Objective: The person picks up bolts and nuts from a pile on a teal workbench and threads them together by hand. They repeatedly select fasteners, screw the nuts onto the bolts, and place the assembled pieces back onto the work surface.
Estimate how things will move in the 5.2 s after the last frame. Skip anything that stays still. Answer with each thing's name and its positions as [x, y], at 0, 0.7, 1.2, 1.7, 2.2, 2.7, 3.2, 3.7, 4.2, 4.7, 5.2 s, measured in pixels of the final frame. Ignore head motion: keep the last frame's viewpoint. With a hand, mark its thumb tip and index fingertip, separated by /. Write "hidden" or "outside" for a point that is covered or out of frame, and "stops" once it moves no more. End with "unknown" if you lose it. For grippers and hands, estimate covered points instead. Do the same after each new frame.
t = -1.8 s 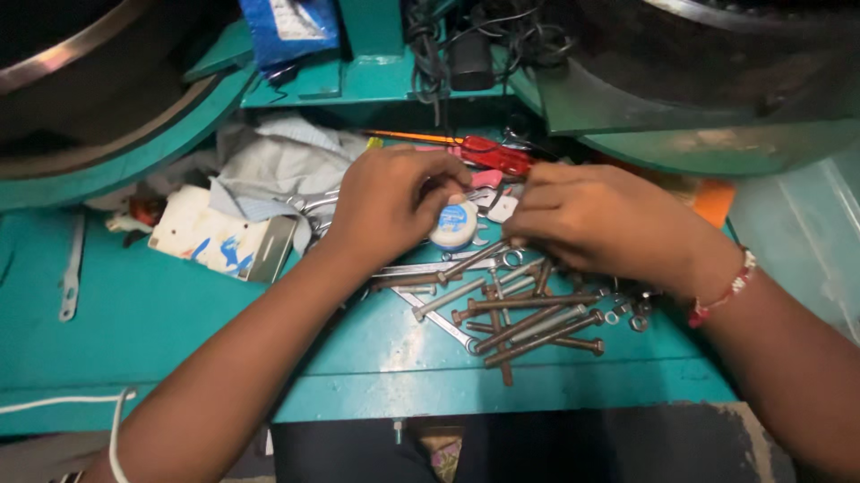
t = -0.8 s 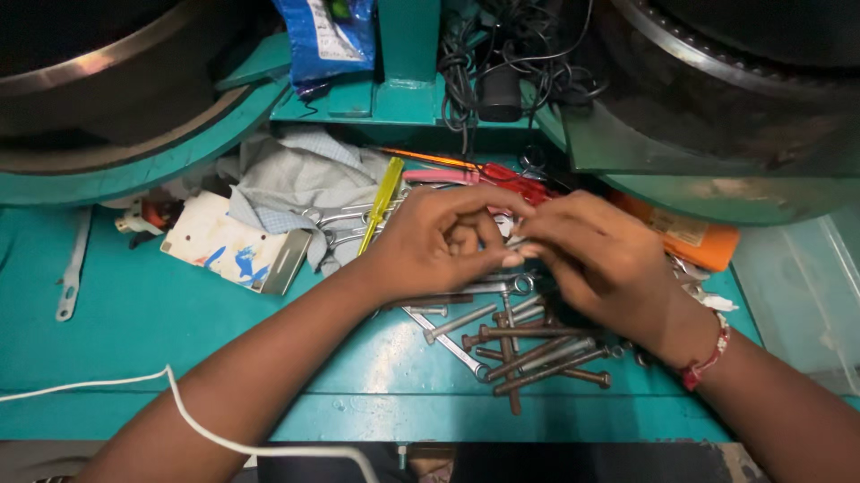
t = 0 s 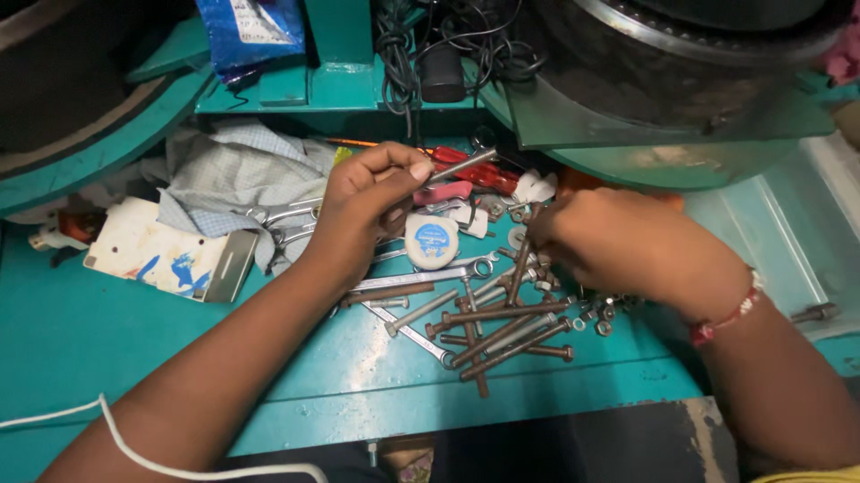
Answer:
long steel bolt: [443, 173] [444, 179] [439, 182] [446, 166] [448, 160] [449, 160] [455, 164] [452, 241] [425, 180] stops
small metal washer: hidden hidden hidden hidden hidden hidden [519, 241] [540, 212] [497, 211] hidden hidden
left hand: [421, 168]/[427, 171] [423, 174]/[433, 172] [351, 126]/[430, 176] [410, 150]/[441, 168] [433, 179]/[443, 149] [434, 181]/[445, 152] [443, 189]/[450, 155] [430, 224]/[455, 226] [356, 162]/[391, 172] [372, 172]/[416, 164] [408, 176]/[446, 188]
right hand: [560, 254]/[538, 246] [547, 248]/[531, 240] [545, 231]/[539, 211] [576, 248]/[553, 222] [559, 252]/[546, 233] [535, 250]/[537, 230] [530, 251]/[538, 221] [550, 226]/[573, 211] [513, 216]/[514, 199] [489, 253]/[460, 234] [488, 220]/[471, 208]

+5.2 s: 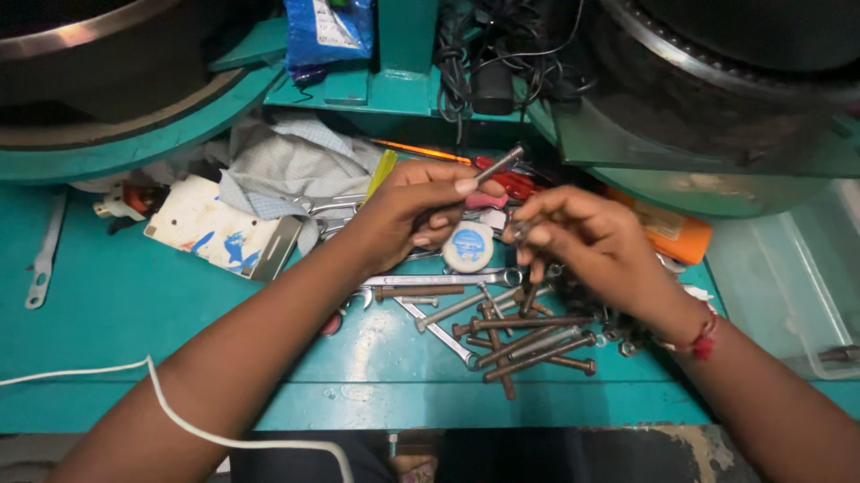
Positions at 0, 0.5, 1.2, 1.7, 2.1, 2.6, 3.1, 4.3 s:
long steel bolt: [474, 181] [479, 201] [481, 215] [487, 222] [490, 222] [494, 222] [507, 218] [487, 221]
steel hex nut: [523, 231] [543, 215] [545, 214] [545, 216] [544, 215] [552, 214] [567, 209] [543, 210]
left hand: [465, 181]/[497, 195] [479, 204]/[500, 210] [486, 224]/[503, 225] [492, 232]/[505, 229] [492, 233]/[505, 230] [503, 238]/[509, 209] [500, 237]/[499, 210] [489, 237]/[499, 207]
right hand: [535, 230]/[518, 217] [561, 220]/[540, 198] [553, 224]/[552, 198] [550, 230]/[545, 198] [552, 225]/[545, 196] [552, 219]/[558, 188] [573, 212]/[572, 188] [549, 206]/[542, 209]

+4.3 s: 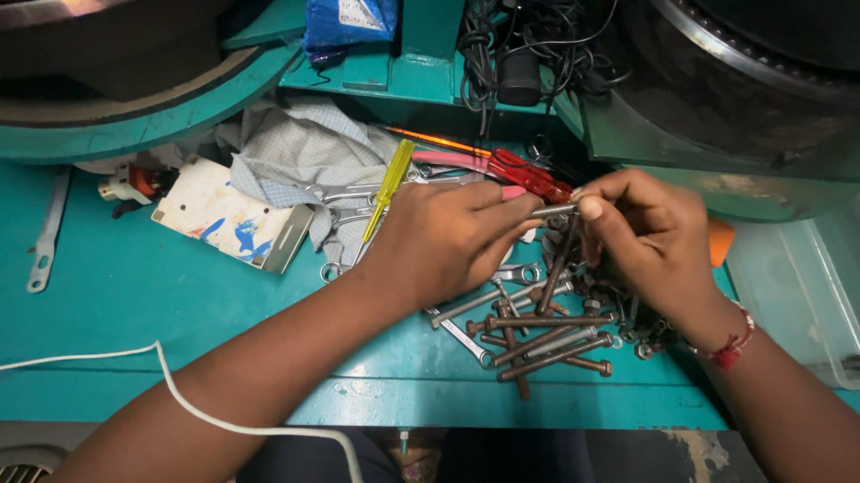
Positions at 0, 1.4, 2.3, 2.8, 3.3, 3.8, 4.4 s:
long steel bolt: [524, 216] [537, 210] [540, 209] [532, 214] [536, 225] [544, 210] [532, 207]
steel hex nut: [580, 207] [596, 198] [602, 202] [591, 206] [595, 223] [603, 206] [593, 204]
right hand: [588, 202]/[579, 205] [609, 209]/[603, 167] [597, 210]/[591, 182] [586, 214]/[580, 188] [608, 212]/[606, 258] [578, 229]/[615, 165] [591, 207]/[584, 211]

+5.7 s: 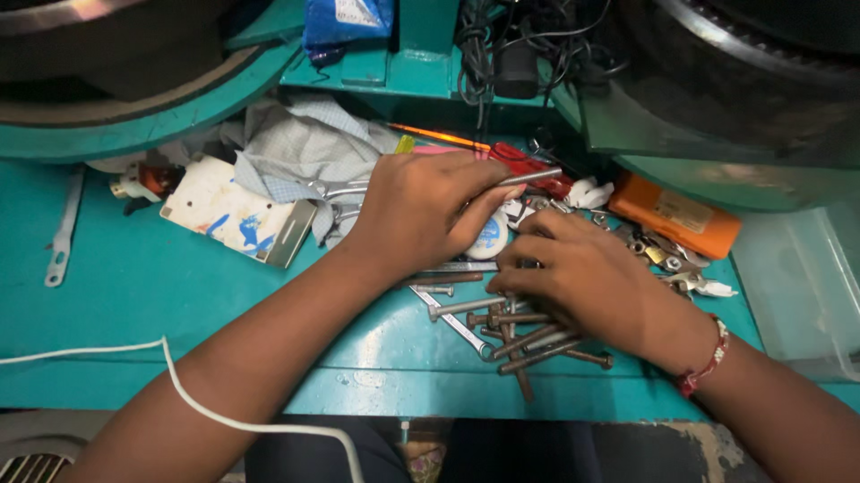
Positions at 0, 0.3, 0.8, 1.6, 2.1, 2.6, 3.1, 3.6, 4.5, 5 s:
long steel bolt: [503, 184] [502, 185] [503, 189] [517, 199] [521, 208] [524, 206] [524, 214] [530, 214] [506, 199] [501, 196]
shiny steel hex nut: hidden hidden [595, 174] [578, 192] [585, 206] [589, 202] [586, 213] [592, 210] [569, 197] [561, 192]
left hand: [511, 195]/[500, 183] [512, 196]/[501, 180] [513, 202]/[501, 191] [516, 216]/[507, 196] [517, 220]/[518, 200] [516, 220]/[522, 195] [513, 228]/[525, 199] [518, 227]/[527, 202] [522, 218]/[506, 143] [521, 213]/[504, 139]
right hand: [529, 295]/[496, 284] [521, 295]/[509, 284] [605, 189]/[616, 169] [579, 205]/[569, 178] [585, 189]/[571, 208] [572, 211]/[589, 181] [587, 206]/[581, 205] [607, 246]/[571, 192] [566, 261]/[592, 208] [555, 262]/[572, 225]

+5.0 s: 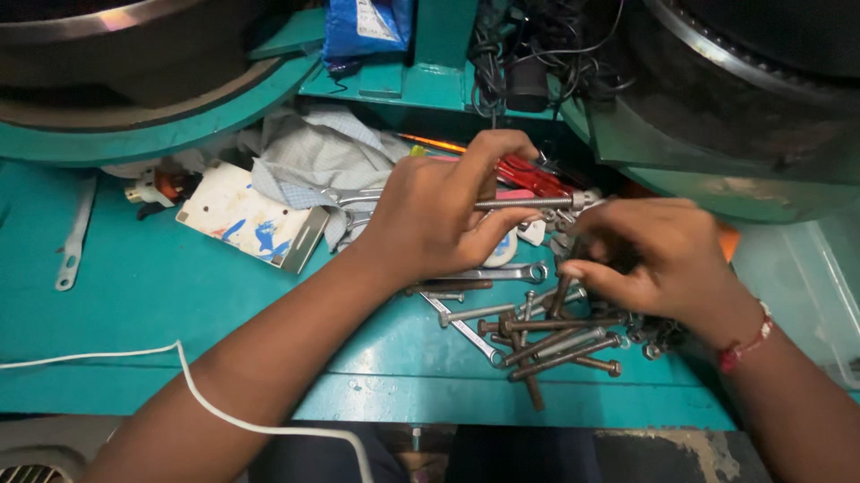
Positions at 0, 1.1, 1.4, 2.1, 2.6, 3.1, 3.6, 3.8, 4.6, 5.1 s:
long steel bolt: [517, 204] [523, 211] [525, 211] [531, 219] [528, 224] [525, 236] [530, 240] [529, 235] [529, 233] [543, 227]
shiny steel hex nut: [578, 201] [559, 210] [556, 212] [557, 222] [548, 227] [541, 241] [550, 244] [545, 239] [537, 236] [551, 225]
left hand: [536, 221]/[522, 147] [537, 228]/[529, 161] [538, 231]/[532, 161] [536, 287]/[520, 131] [543, 288]/[523, 137] [531, 305]/[528, 151] [538, 309]/[528, 160] [527, 293]/[520, 151] [540, 290]/[529, 155] [549, 246]/[551, 204]
right hand: [566, 270]/[584, 234] [565, 296]/[618, 200] [547, 268]/[586, 170] [548, 288]/[575, 219] [585, 264]/[635, 236] [553, 288]/[599, 187] [552, 334]/[579, 229] [555, 263]/[590, 191] [555, 292]/[591, 226] [599, 225]/[592, 217]

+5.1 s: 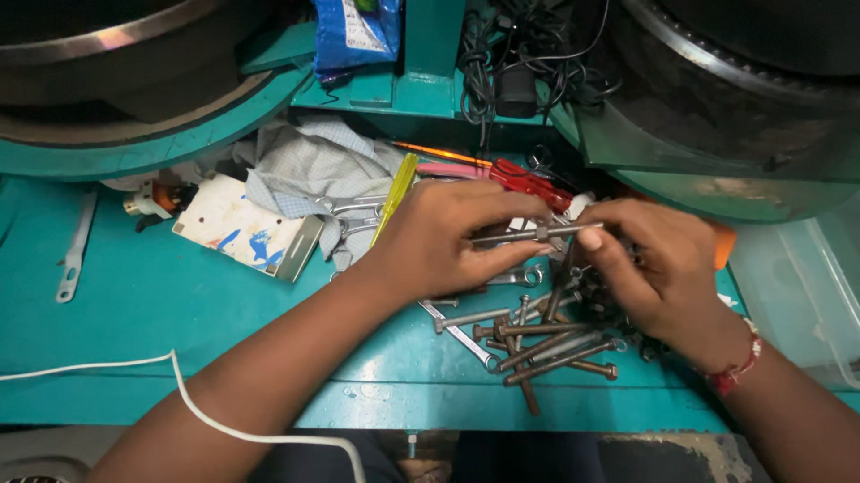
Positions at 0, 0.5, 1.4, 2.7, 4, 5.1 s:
long steel bolt: [533, 235] [553, 258] [561, 241] [586, 246] [530, 285] [525, 277]
shiny steel hex nut: [542, 233] [556, 255] [563, 241] [582, 246] [532, 284] [528, 277]
left hand: [540, 254]/[540, 213] [551, 278]/[563, 247] [554, 266]/[561, 229] [586, 263]/[585, 237] [568, 256]/[583, 219] [545, 237]/[554, 190]
right hand: [589, 232]/[582, 225] [587, 266]/[614, 201] [589, 234]/[604, 185] [622, 229]/[619, 211] [613, 247]/[608, 228] [608, 235]/[613, 225]

